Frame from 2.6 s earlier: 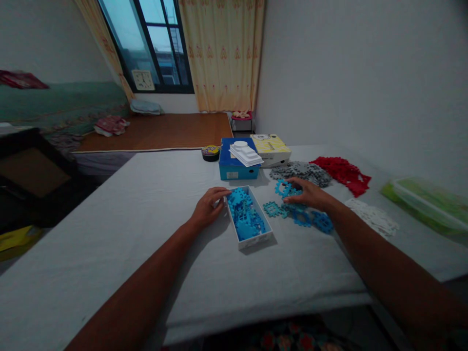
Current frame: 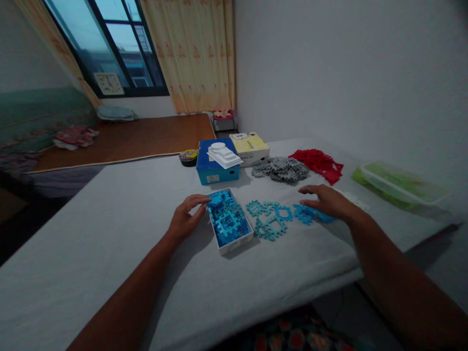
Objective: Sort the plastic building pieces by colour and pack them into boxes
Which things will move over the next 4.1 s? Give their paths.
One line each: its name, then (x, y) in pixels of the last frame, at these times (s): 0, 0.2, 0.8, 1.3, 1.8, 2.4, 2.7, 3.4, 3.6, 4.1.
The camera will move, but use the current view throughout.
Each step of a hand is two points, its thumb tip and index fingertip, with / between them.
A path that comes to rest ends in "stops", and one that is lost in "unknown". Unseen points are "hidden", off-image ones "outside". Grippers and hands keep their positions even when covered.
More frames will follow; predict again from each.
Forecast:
bunch of blue building pieces: (313, 214) (310, 213) (287, 209) (278, 207) (229, 202) (225, 209) hidden hidden hidden hidden
left hand: (207, 206)/(211, 201) (209, 206)/(212, 202) (206, 205)/(211, 201) (206, 204)/(211, 199) (220, 220)/(223, 216) (216, 216)/(220, 209) (221, 210)/(227, 202) (202, 200)/(207, 198) (209, 207)/(213, 201) (214, 211)/(217, 202)
right hand: (300, 204)/(297, 194) (315, 223)/(304, 205) (279, 210)/(282, 196) (272, 212)/(273, 204) (221, 207)/(223, 194) (254, 210)/(252, 207) (263, 200)/(261, 200) (253, 203)/(250, 190) (227, 210)/(222, 200) (223, 203)/(224, 201)

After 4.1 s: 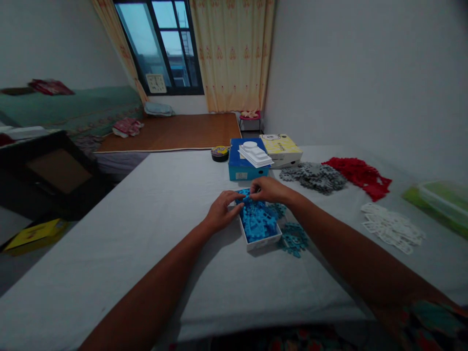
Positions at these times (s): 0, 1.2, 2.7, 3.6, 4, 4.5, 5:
left hand: (243, 206)/(246, 198) (248, 210)/(253, 202) (248, 205)/(254, 201) (261, 212)/(262, 187) (247, 202)/(253, 193) (255, 218)/(255, 216) (251, 215)/(248, 220)
right hand: (251, 199)/(252, 198) (289, 204)/(288, 206) (326, 232)/(328, 223) (275, 196)/(264, 191) (276, 202)/(267, 196) (278, 203)/(271, 197) (263, 205)/(259, 201)

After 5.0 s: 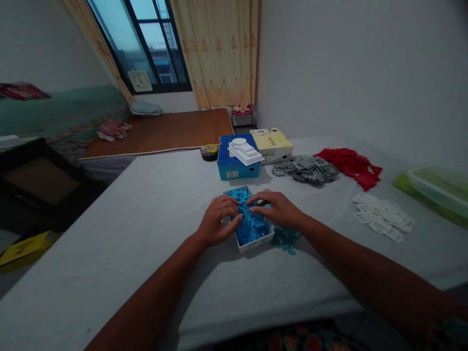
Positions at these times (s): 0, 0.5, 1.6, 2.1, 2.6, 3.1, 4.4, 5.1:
small white cardboard box: (249, 220) (249, 220) (249, 220) (249, 220) (252, 222) (255, 198) (259, 197) (453, 183)
white moulded plastic lid: (246, 151) (246, 151) (244, 219) (249, 220) (249, 207) (252, 184) (259, 185) outside
bunch of teal building pieces: (285, 237) (285, 237) (285, 237) (285, 237) (285, 237) (303, 227) hidden hidden
left hand: (241, 217)/(239, 222) (240, 211)/(241, 212) (221, 192)/(224, 186) (225, 205)/(223, 191) (240, 202)/(241, 190) (300, 266)/(317, 255) (262, 300)/(260, 296) (274, 242)/(275, 247)
right hand: (254, 205)/(250, 201) (254, 170)/(250, 166) (245, 216)/(244, 197) (273, 217)/(264, 212) (245, 213)/(246, 184) (252, 203)/(249, 171) (259, 208)/(259, 174) outside

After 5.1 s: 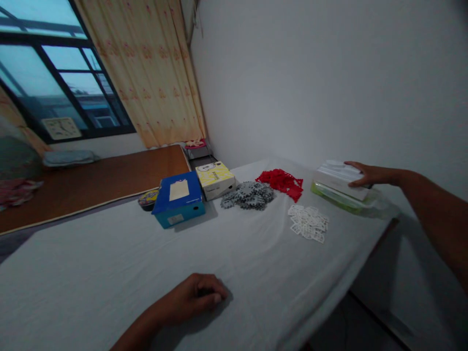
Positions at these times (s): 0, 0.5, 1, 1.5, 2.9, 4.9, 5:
blue shoebox base: (181, 210) (181, 210) (184, 213) (190, 248) (185, 235) stops
blue shoebox lid: (178, 191) (178, 191) (179, 195) (182, 221) (89, 329) stops
bunch of red building pieces: hidden hidden hidden hidden hidden (254, 156) (222, 170)
left hand: (222, 301)/(228, 305) (157, 214)/(162, 211) (154, 215)/(165, 215) (144, 243)/(157, 246) unknown
right hand: (351, 182)/(345, 165) (224, 206)/(219, 198) (202, 211)/(194, 202) (220, 227)/(205, 224) (208, 238)/(198, 220) (254, 167)/(252, 154) (221, 185)/(215, 166)

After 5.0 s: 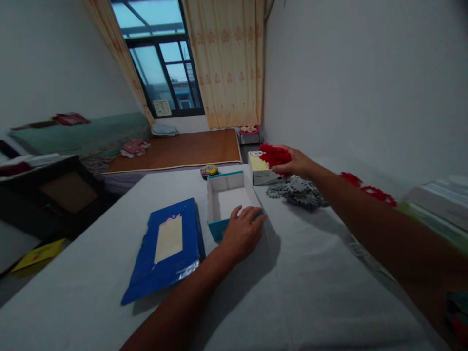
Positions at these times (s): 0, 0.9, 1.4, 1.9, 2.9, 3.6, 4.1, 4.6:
small white cardboard box: (442, 208) (442, 208) (442, 208) outside (378, 180) (389, 184) stops
white moulded plastic lid: (445, 191) (445, 191) (445, 191) outside (382, 169) (392, 175) stops
bunch of red building pieces: (275, 156) (231, 203) stops
left hand: (258, 227)/(266, 217) (252, 227)/(263, 224) stops
right hand: (272, 170)/(269, 151) (333, 191)/(338, 172) (337, 198)/(344, 183) (453, 211)/outside (372, 184)/(400, 164) (317, 178)/(318, 175) (325, 183)/(330, 181) (325, 185)/(327, 177)

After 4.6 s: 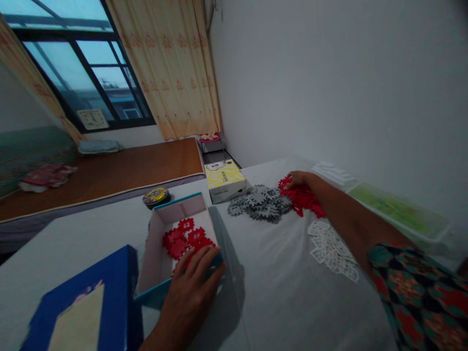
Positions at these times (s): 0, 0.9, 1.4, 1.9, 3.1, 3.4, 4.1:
bunch of red building pieces: (290, 187) (241, 176) (188, 237) stops
small bunch of red pieces: hidden hidden (295, 207) (300, 196) (302, 190) (303, 188) (161, 239)
left hand: (216, 275)/(226, 266) (215, 268)/(220, 251) (211, 267)/(220, 249) (209, 266)/(219, 249) (209, 267)/(219, 249) (209, 267)/(219, 249) (214, 269)/(221, 250)
right hand: (285, 190)/(286, 181) (228, 182)/(230, 174) (220, 211)/(212, 193) (302, 209)/(287, 188) unknown

